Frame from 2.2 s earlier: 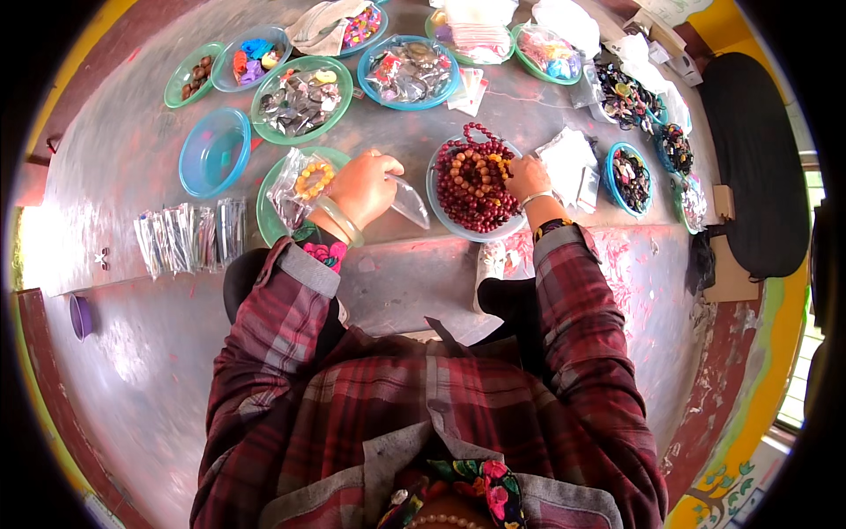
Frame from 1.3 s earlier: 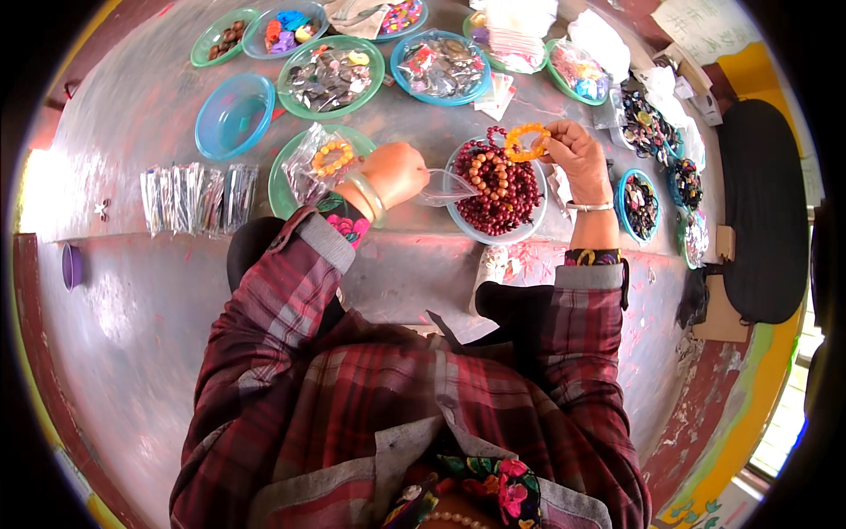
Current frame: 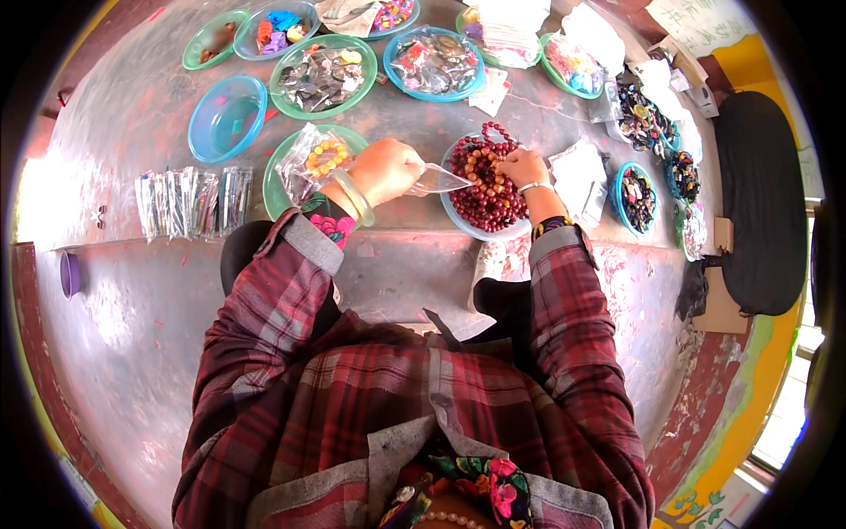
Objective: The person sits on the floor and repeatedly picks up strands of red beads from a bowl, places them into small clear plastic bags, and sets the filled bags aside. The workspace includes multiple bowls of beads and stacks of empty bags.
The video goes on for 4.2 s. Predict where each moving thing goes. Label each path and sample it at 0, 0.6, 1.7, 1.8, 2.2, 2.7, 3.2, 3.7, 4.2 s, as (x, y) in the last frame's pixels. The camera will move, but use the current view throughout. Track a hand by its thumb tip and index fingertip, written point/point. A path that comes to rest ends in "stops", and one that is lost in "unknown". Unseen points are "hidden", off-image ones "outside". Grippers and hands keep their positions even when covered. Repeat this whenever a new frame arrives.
clear plastic zip bag: (439, 180) (439, 179) (439, 180) (438, 181) (430, 180) (432, 167) (426, 157) (457, 119) (456, 133)
yellow bead bracelet: hidden hidden hidden hidden hidden hidden (410, 195) (431, 166) (426, 169)
brown wooden bead bracelet: (485, 169) (501, 150) (455, 163) (449, 166) (437, 166) (399, 183) (412, 175) (435, 139) (430, 141)
left hand: (420, 167)/(411, 174) (423, 166)/(416, 169) (429, 164)/(423, 172) (429, 163)/(423, 172) (426, 158)/(427, 163) (424, 145)/(431, 157) (403, 96)/(426, 110) (422, 135)/(429, 134) (412, 146)/(421, 133)
right hand: (498, 166)/(506, 164) (510, 147)/(514, 140) (478, 163)/(474, 151) (472, 167)/(470, 157) (453, 168)/(450, 161) (486, 155)/(486, 120) (446, 169)/(436, 163) (476, 138)/(476, 131) (461, 146)/(456, 133)

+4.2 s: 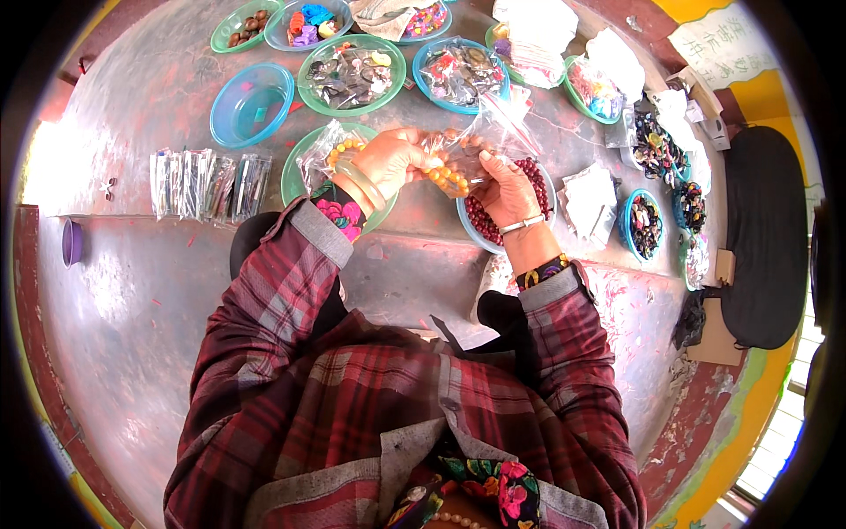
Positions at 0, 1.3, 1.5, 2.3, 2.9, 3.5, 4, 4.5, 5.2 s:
clear plastic zip bag: (478, 145) (465, 142) (451, 148) (419, 146) (353, 177) (352, 194) (354, 189) (350, 198) (344, 196)
yellow bead bracelet: (447, 177) (418, 145) (405, 143) (368, 143) (324, 179) (333, 208) (333, 199) (331, 212) (322, 210)
brown wooden bead bracelet: (453, 151) (465, 146) (450, 148) (420, 147) (357, 177) (355, 197) (358, 192) (356, 200) (350, 200)
left hand: (436, 153)/(445, 142) (437, 125)/(451, 118) (427, 128)/(440, 123) (382, 121)/(399, 120) (329, 170)/(333, 165) (316, 219)/(317, 214) (327, 194)/(332, 185) (319, 221)/(310, 217) (318, 174)/(304, 169)
right hand: (483, 158)/(479, 145) (526, 134)/(502, 127) (492, 152)/(492, 146) (488, 133)/(468, 125) (401, 155)/(399, 161) (378, 168)/(382, 166) (387, 164)/(390, 167) (377, 170)/(381, 168) (403, 133)/(407, 133)

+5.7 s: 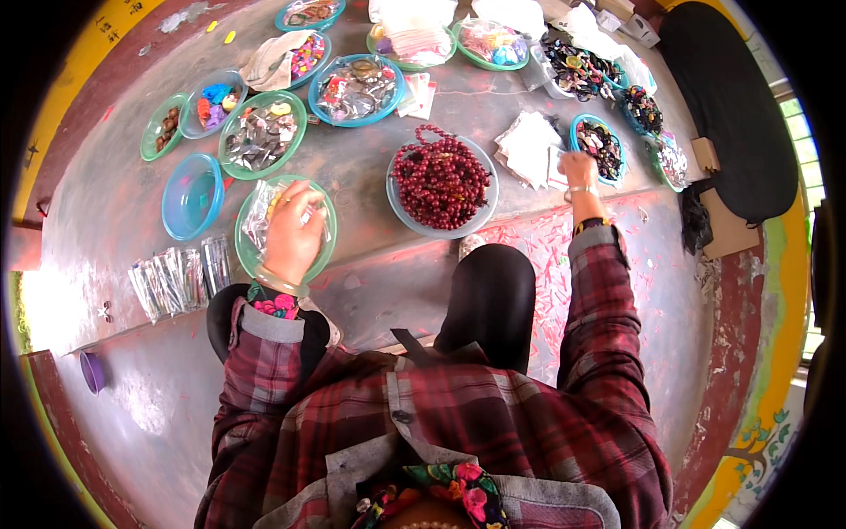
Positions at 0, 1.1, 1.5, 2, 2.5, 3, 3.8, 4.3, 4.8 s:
clear plastic zip bag: hidden (547, 161) (548, 120) (399, 172) (357, 188) (360, 190) stops
left hand: (320, 210)/(317, 204) (372, 220)/(370, 209) (376, 219)/(373, 212) (351, 177)/(355, 173) (348, 181)/(354, 181) (355, 184)/(364, 183) stops
right hand: (563, 156)/(562, 159) (537, 147)/(536, 148) (539, 121)/(538, 120) (396, 157)/(400, 164) (365, 179)/(358, 186) (367, 187)/(365, 184) (367, 203)/(362, 193) (369, 200)/(363, 194) (369, 193)/(364, 191)

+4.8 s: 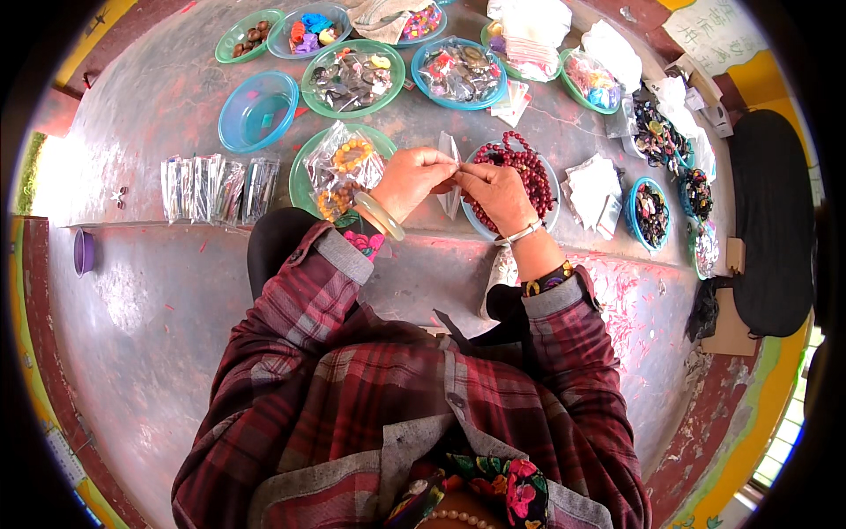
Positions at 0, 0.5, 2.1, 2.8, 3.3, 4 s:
clear plastic zip bag: (449, 175) (457, 178) (462, 163) (458, 163) (479, 195) (466, 185)
dark red bead bracelet: hidden hidden (533, 167) (537, 162) (486, 160) (469, 179)
left hand: (451, 165)/(456, 168) (447, 165)/(452, 173) (439, 140)/(434, 138) (440, 149)/(437, 147) (457, 169)/(453, 168) (456, 167)/(457, 168)
right hand: (462, 176)/(454, 171) (480, 163)/(473, 166) (540, 163)/(543, 162) (557, 167)/(561, 164) (521, 162)/(518, 149) (489, 173)/(485, 169)

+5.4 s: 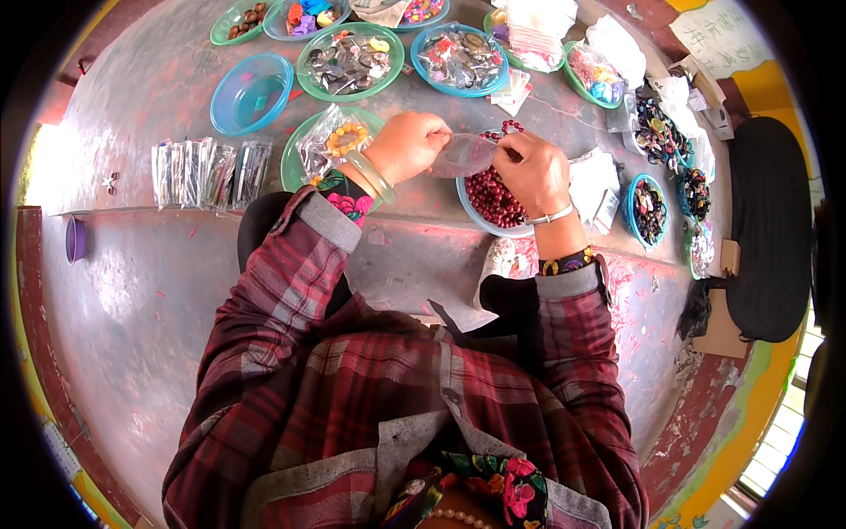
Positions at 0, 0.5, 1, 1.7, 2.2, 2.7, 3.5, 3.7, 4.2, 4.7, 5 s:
clear plastic zip bag: (463, 156) (485, 146) (499, 139) (468, 156) (456, 165) (461, 157) (466, 170) (469, 178) (471, 180) (466, 179) (457, 183)
dark red bead bracelet: (451, 165) (471, 168) (486, 155) (466, 169) (455, 173) (456, 175) (457, 177) (459, 185) hidden hidden hidden
dark red bead bracelet: hidden hidden hidden hidden hidden (507, 188) (537, 172) (529, 153) (487, 166) (476, 172) (472, 173)
left hand: (446, 137)/(446, 142) (469, 147)/(488, 119) (463, 136)/(479, 134) (469, 146)/(482, 144) (449, 150)/(452, 148) (447, 145)/(437, 146) (453, 153)/(443, 155) (458, 159)/(450, 163) (462, 161)/(454, 166) stops
right hand: (504, 150)/(505, 149) (549, 126)/(544, 129) (560, 121)/(550, 118) (497, 155)/(499, 149) (477, 168)/(480, 167) (515, 192)/(509, 188) (550, 180)/(549, 166) (546, 163)/(547, 147) (505, 171)/(503, 157) (493, 175)/(492, 168) (480, 175)/(479, 170)

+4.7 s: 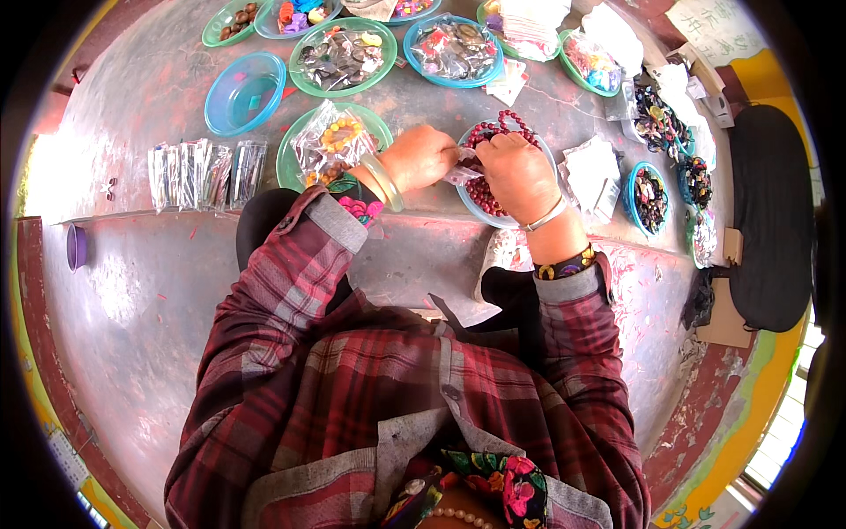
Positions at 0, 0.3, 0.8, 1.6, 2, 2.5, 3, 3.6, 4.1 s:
clear plastic zip bag: (461, 171) (452, 175) (457, 168) (462, 137) (479, 128) (479, 132) (388, 118) (313, 152) (317, 148)
dark red bead bracelet: hidden hidden (452, 176) (453, 164) (464, 168) (468, 163) (377, 158) (310, 175) (319, 168)
dark red bead bracelet: (471, 163) (467, 164) (461, 165) (460, 127) (479, 116) (480, 121) (387, 117) (303, 147) (304, 146)
left hand: (457, 151)/(453, 158) (458, 154)/(453, 161) (457, 145)/(456, 156) (436, 92)/(458, 105) (465, 137)/(485, 128) (466, 121)/(487, 116) (366, 112)/(388, 112) (288, 143)/(301, 142) (294, 152)/(280, 151)
right hand: (489, 166)/(487, 159) (475, 165)/(474, 161) (478, 153)/(475, 146) (494, 125)/(488, 113) (537, 100)/(512, 90) (540, 98)/(515, 90) (546, 94)/(510, 84) (514, 93)/(485, 89) (494, 95)/(468, 96)

